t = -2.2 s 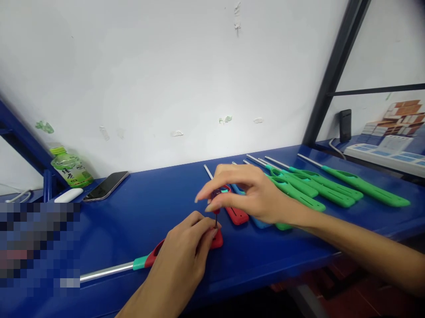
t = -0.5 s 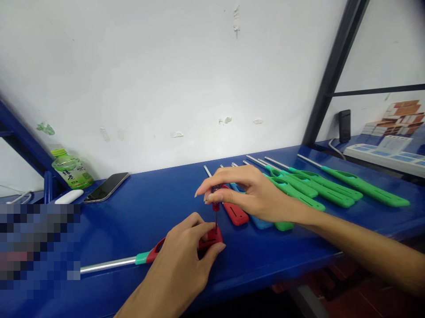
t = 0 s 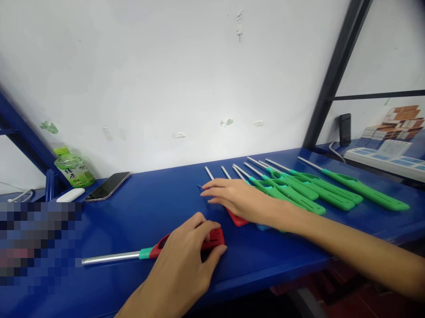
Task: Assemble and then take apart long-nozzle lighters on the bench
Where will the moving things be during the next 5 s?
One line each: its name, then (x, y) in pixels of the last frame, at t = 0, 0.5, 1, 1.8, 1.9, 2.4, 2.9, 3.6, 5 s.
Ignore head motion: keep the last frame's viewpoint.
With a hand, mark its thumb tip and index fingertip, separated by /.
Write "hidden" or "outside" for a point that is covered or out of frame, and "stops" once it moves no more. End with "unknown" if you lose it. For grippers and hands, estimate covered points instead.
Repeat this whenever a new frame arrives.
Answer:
red long-nozzle lighter: (164, 246) (189, 216) (191, 213) (188, 215) (188, 215) (188, 215) (187, 215) (188, 217) (181, 203)
small screwdriver with purple and red handle: (205, 191) (197, 192) (197, 192) (197, 192) (197, 192) (197, 192) (203, 187) (205, 176) (221, 165)
left hand: (218, 243)/(221, 238) (215, 243)/(230, 236) (178, 213)/(193, 208) (145, 212)/(157, 199) (145, 213)/(154, 196) (129, 210)/(141, 204) (187, 206)/(192, 212) (199, 233)/(197, 213) (183, 202)/(187, 190)
right hand: (211, 199)/(200, 199) (228, 181)/(212, 185) (210, 207)/(196, 203) (206, 218)/(199, 210) (204, 215)/(202, 206) (206, 196)/(206, 197) (209, 191)/(203, 194) (221, 180)/(209, 179) (237, 162)/(223, 156)

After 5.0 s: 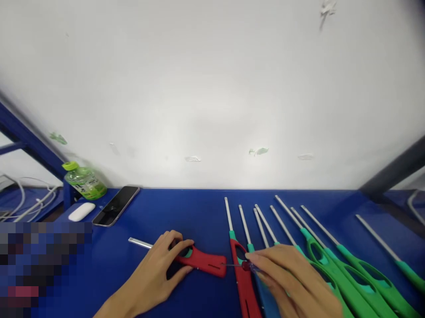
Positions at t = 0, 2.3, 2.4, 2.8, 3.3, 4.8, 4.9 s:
red long-nozzle lighter: (186, 255) (176, 266) (178, 269) (180, 276) stops
small screwdriver with purple and red handle: (244, 266) hidden (245, 268) (242, 279) (234, 278) stops
left hand: (188, 262)/(194, 243) (186, 268)/(194, 255) (189, 272)/(199, 260) (191, 279)/(200, 266) (192, 279)/(201, 267) stops

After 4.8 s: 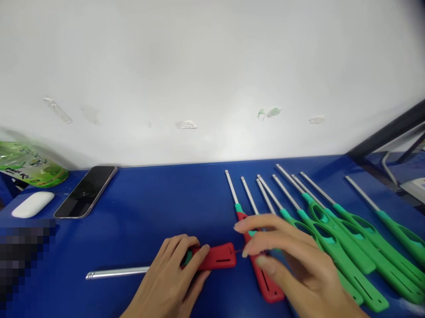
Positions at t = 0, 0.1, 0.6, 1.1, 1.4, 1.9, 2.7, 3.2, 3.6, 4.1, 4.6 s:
right hand: (256, 251)/(244, 255) (257, 252)/(246, 257) (263, 242)/(244, 232) (253, 257)/(243, 257) (253, 257)/(246, 259) (264, 245)/(248, 240) (256, 261)/(252, 267) (263, 260)/(251, 268) (265, 265)/(257, 264) (261, 262)/(253, 268) (264, 257)/(255, 260)

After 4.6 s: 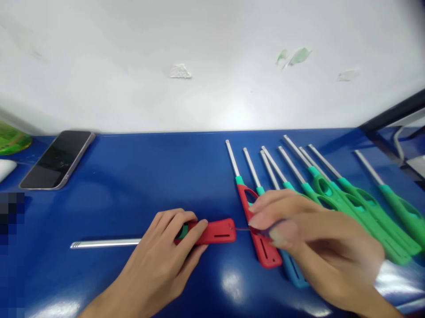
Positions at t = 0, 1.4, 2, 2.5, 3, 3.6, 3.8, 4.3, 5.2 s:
red long-nozzle lighter: (183, 232) (183, 233) (183, 233) (184, 231) (183, 231) (178, 222) (176, 221) (174, 217) (198, 201)
small screwdriver with purple and red handle: (256, 231) (255, 225) (284, 207) (282, 209) (284, 210) (273, 221) (277, 218) (233, 219) (230, 212)
tiny silver screw: hidden hidden (232, 230) hidden hidden hidden (219, 249) stops
left hand: (199, 239)/(208, 224) (199, 240)/(207, 225) (198, 240)/(208, 224) (197, 237)/(207, 223) (195, 236)/(207, 221) (192, 226)/(202, 211) (191, 222)/(199, 207) (184, 220)/(191, 203) (195, 205)/(207, 181)
right hand: (273, 234)/(269, 242) (276, 227)/(260, 229) (244, 225)/(234, 227) (250, 217)/(234, 229) (248, 213)/(234, 222) (232, 238)/(224, 248) (229, 236)/(220, 238) (218, 282)/(216, 280) (240, 209)/(239, 213)

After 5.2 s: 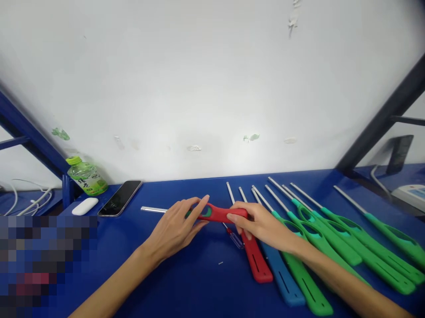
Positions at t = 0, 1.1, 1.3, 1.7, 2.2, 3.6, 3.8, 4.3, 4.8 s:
red long-nozzle lighter: (204, 212) (216, 222) (215, 225) (215, 219) (215, 217) (208, 231) stops
red lighter casing half: hidden hidden hidden hidden hidden hidden hidden (218, 230) (215, 259)
left hand: (203, 218)/(208, 198) (194, 223)/(200, 220) (198, 229)/(207, 220) (199, 225)/(206, 217) (191, 218)/(198, 208) (196, 229)/(201, 236) (196, 228)/(201, 236) (195, 224)/(199, 223) (186, 237)/(205, 234)
right hand: (226, 213)/(231, 224) (247, 215)/(235, 214) (245, 218)/(235, 215) (246, 214)/(239, 212) (244, 219)/(240, 210) (238, 241)/(232, 229) (237, 244)/(230, 234) (238, 246)/(230, 231) (238, 242)/(228, 236)

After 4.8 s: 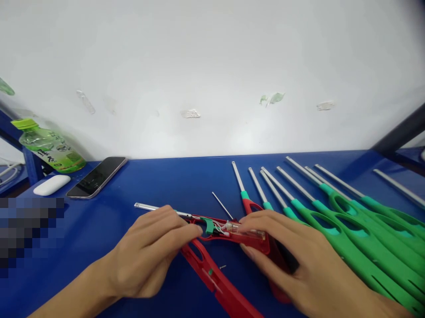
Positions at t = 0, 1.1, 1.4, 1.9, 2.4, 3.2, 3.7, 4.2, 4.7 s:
red long-nozzle lighter: (207, 227) (206, 231) (206, 232) (207, 228) (206, 227) (200, 237) (201, 236) (200, 234) (198, 234)
red lighter casing half: (214, 278) (199, 299) stops
green lighter trigger: (210, 227) (208, 231) (208, 231) (204, 223) (203, 261) stops
clear lighter fuel tank: (244, 231) (239, 232) (238, 232) (240, 227) (239, 226) (237, 249) (230, 236) (221, 228) (208, 202)
left hand: (171, 233)/(200, 232) (194, 224)/(205, 220) (185, 221)/(202, 223) (180, 213)/(197, 214) (191, 233)/(208, 231) (202, 234)/(210, 233) (201, 226)/(202, 228) (191, 213)/(194, 215) (180, 201)/(184, 202)
right hand: (250, 242)/(234, 233) (248, 249)/(232, 238) (248, 248)/(231, 237) (252, 241)/(239, 237) (252, 244)/(233, 234) (249, 268)/(233, 278) (247, 255)/(232, 246) (251, 249)/(233, 233) (243, 259)/(233, 249)

